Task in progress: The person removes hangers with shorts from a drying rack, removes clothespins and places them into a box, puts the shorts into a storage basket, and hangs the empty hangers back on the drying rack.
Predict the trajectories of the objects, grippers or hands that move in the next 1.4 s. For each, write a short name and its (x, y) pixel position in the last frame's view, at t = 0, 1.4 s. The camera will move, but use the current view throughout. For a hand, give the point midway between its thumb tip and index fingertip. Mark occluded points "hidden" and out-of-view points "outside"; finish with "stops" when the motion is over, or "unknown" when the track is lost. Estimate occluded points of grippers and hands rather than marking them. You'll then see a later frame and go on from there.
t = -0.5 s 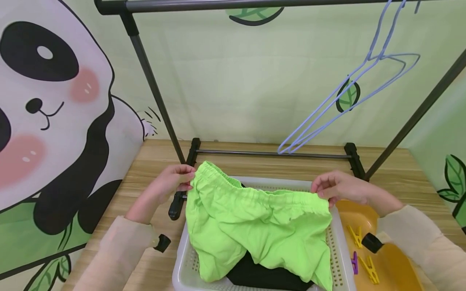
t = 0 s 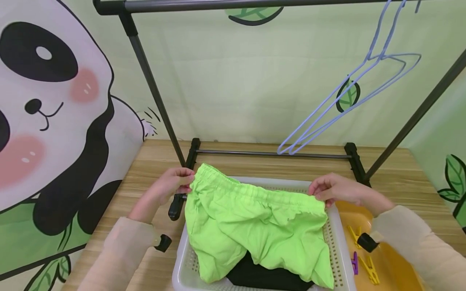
left hand: (196, 175) (202, 201)

